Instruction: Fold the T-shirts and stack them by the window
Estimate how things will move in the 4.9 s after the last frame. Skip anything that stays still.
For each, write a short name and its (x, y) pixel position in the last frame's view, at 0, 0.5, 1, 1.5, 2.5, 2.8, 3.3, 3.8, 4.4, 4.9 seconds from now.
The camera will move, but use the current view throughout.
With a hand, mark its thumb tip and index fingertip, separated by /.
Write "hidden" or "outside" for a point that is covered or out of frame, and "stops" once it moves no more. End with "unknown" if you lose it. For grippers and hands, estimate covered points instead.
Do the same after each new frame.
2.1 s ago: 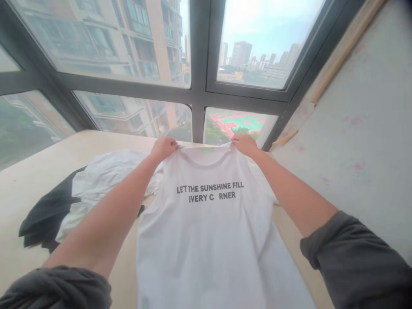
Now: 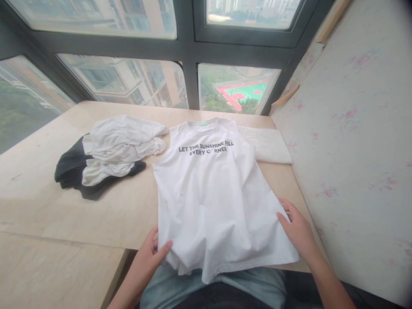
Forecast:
white sleeveless T-shirt with black lettering: (212, 191) (207, 189) (205, 189) (206, 190) (204, 185) stops
left hand: (171, 238)/(165, 225) (138, 214)/(137, 211) (152, 174)/(151, 165) (156, 150)/(153, 145) (138, 211)/(135, 211) (130, 221)/(126, 228) (143, 197)/(142, 196) (138, 190)/(137, 198) (153, 156)/(149, 155) (155, 145)/(153, 144)
right hand: (280, 213)/(278, 201) (282, 216)/(278, 205) (220, 202)/(219, 187) (194, 188)/(196, 173) (203, 181)/(204, 169) (253, 186)/(252, 177) (269, 219)/(265, 210) stops

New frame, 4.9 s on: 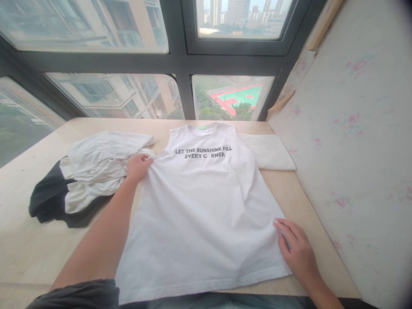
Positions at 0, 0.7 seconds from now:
left hand: (153, 160)/(150, 159) (142, 279)/(141, 258)
right hand: (281, 234)/(275, 224) (299, 276)/(288, 257)

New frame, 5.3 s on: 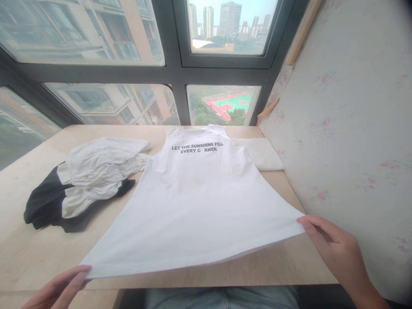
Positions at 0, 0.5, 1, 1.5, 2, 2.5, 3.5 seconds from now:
white sleeveless T-shirt with black lettering: (200, 193) (203, 201) (202, 202) (201, 203) (205, 199) (203, 201) (202, 195)
right hand: (305, 225)/(301, 224) (294, 252)/(293, 251) (245, 226)/(241, 212) (235, 223)/(232, 210) (237, 225)/(233, 211) (237, 224)/(233, 211) (235, 174)/(235, 165)

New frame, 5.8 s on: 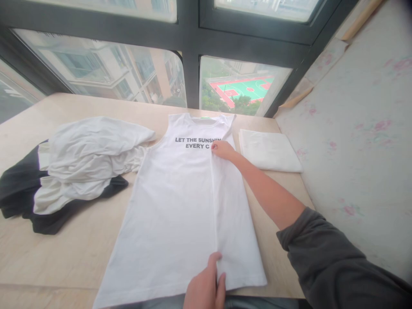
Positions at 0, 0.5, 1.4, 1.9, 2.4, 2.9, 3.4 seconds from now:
white sleeveless T-shirt with black lettering: (192, 202) (190, 200) (190, 191) (188, 188) stops
left hand: (218, 275)/(220, 257) (218, 239)/(222, 235) (218, 217)/(220, 205) (218, 219)/(220, 206) (217, 218)/(220, 206) (215, 216)/(219, 207) (211, 217)/(217, 206)
right hand: (215, 151)/(213, 150) (216, 145)/(215, 143) (228, 123)/(228, 119) unknown

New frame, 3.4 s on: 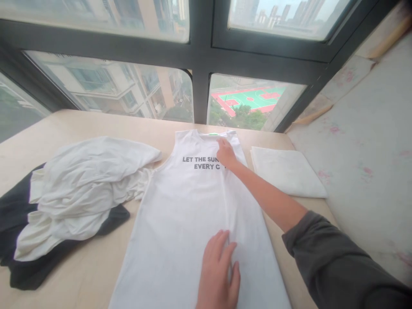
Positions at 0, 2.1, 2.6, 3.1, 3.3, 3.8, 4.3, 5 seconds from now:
white sleeveless T-shirt with black lettering: (198, 219) hidden (207, 227) (228, 227) (229, 226) (229, 226) (231, 228) (223, 207)
right hand: (221, 150)/(217, 139) (202, 142)/(203, 140) (153, 177)/(156, 178) (206, 165)/(203, 160) (214, 171)/(211, 166) (220, 170)/(215, 165) (212, 171)/(212, 165) (192, 135)/(195, 126)

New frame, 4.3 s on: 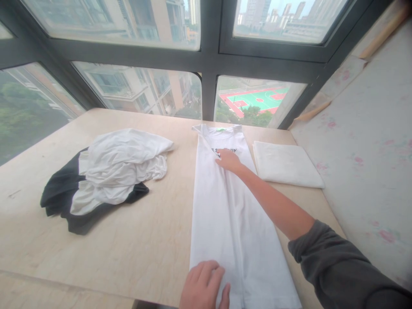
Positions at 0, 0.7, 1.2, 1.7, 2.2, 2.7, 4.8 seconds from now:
white sleeveless T-shirt with black lettering: (232, 208) (225, 191) (230, 193) (232, 196) (229, 196) (229, 196) (239, 229)
left hand: (220, 279)/(223, 272) (200, 216)/(201, 204) (198, 215)/(201, 205) (201, 215)/(201, 205) (199, 216)/(200, 203) (228, 244)/(231, 228) outside
right hand: (217, 160)/(217, 155) (200, 130)/(203, 122) (205, 127)/(204, 124) (204, 125)/(203, 126) (223, 162)/(219, 158) (247, 253)/(239, 233) outside

